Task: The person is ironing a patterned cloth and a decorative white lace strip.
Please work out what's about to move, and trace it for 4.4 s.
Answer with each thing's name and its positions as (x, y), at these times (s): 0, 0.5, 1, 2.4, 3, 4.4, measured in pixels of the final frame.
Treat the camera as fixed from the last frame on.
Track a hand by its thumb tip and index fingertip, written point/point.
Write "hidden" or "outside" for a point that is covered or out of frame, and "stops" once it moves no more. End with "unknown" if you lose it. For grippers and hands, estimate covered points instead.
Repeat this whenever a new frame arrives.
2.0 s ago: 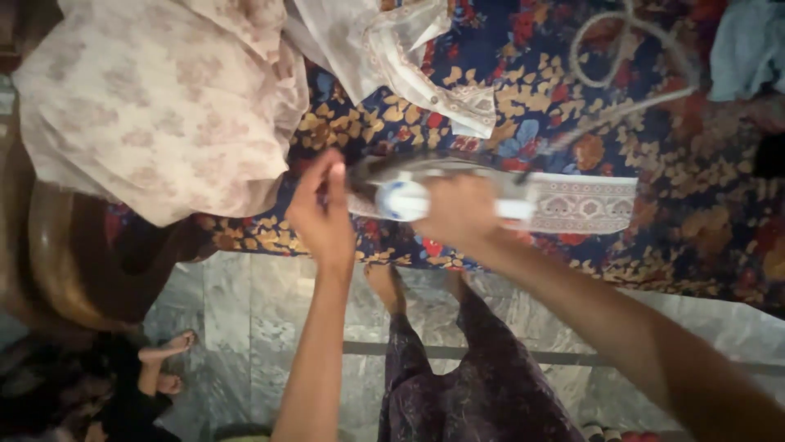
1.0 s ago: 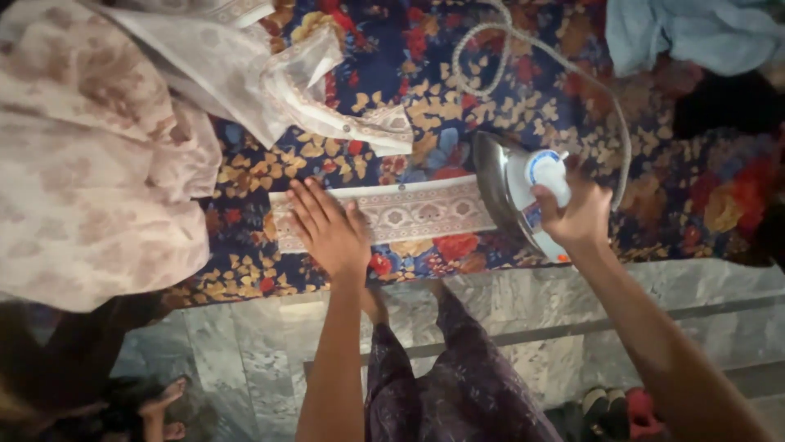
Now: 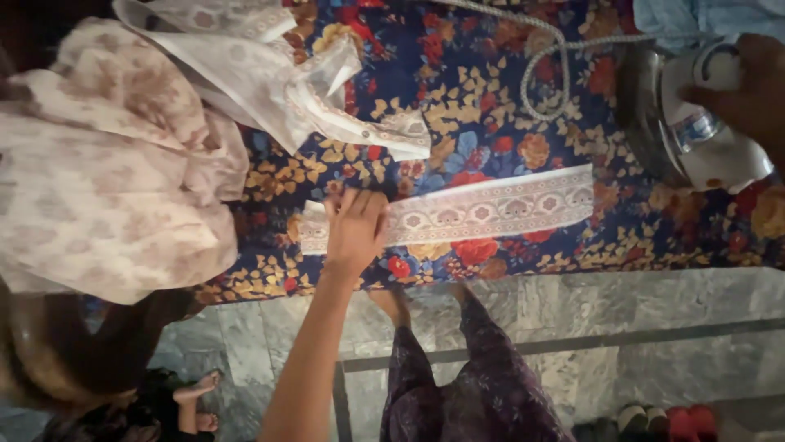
white and steel electric iron: (693, 117) (676, 112) (676, 112) (676, 112) (676, 112) hidden
white patterned lace strip: (448, 212) (115, 5) hidden hidden hidden hidden
white patterned lace strip: (331, 119) (313, 120) (426, 175) (412, 197) (440, 191) (446, 180)
left hand: (381, 210)/(377, 201) (21, 89)/outside (423, 200)/(415, 150) (296, 213)/(283, 198) (302, 215)/(294, 221) (318, 180)/(307, 175)
right hand: (689, 95)/(719, 73) (406, 167)/(392, 155) (500, 170)/(507, 157) (523, 232)/(519, 189) (586, 194)/(582, 191) unknown

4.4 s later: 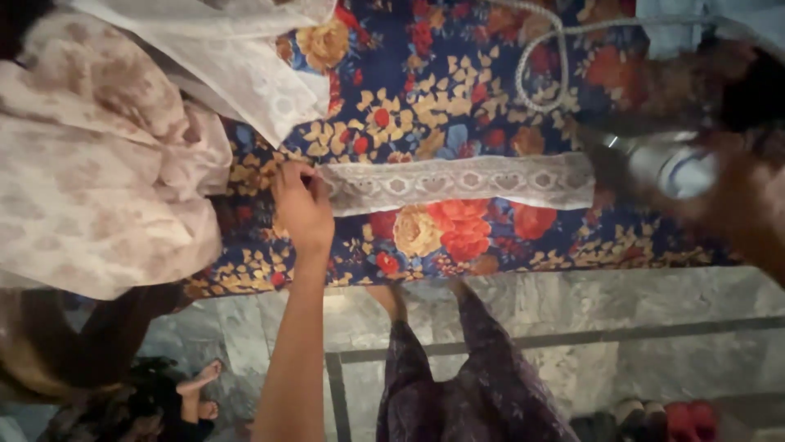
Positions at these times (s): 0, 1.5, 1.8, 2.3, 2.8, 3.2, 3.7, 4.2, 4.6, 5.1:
white and steel electric iron: hidden (480, 189) (393, 184) (370, 226) (618, 189) (651, 186) (600, 185) (460, 189) (325, 189) (522, 191)
white patterned lace strip: (451, 182) (444, 186) (474, 181) (458, 181) (452, 180) (457, 181) (453, 186) (438, 175) (456, 181) (456, 181)
left hand: (320, 179)/(308, 173) (332, 189)/(313, 191) (303, 196)/(290, 199) (217, 285)/(228, 271) (324, 183)/(302, 187) (318, 191)/(312, 196) (316, 186)/(311, 194) (301, 187)/(302, 184) (222, 212)/(208, 204) (304, 212)/(294, 192)

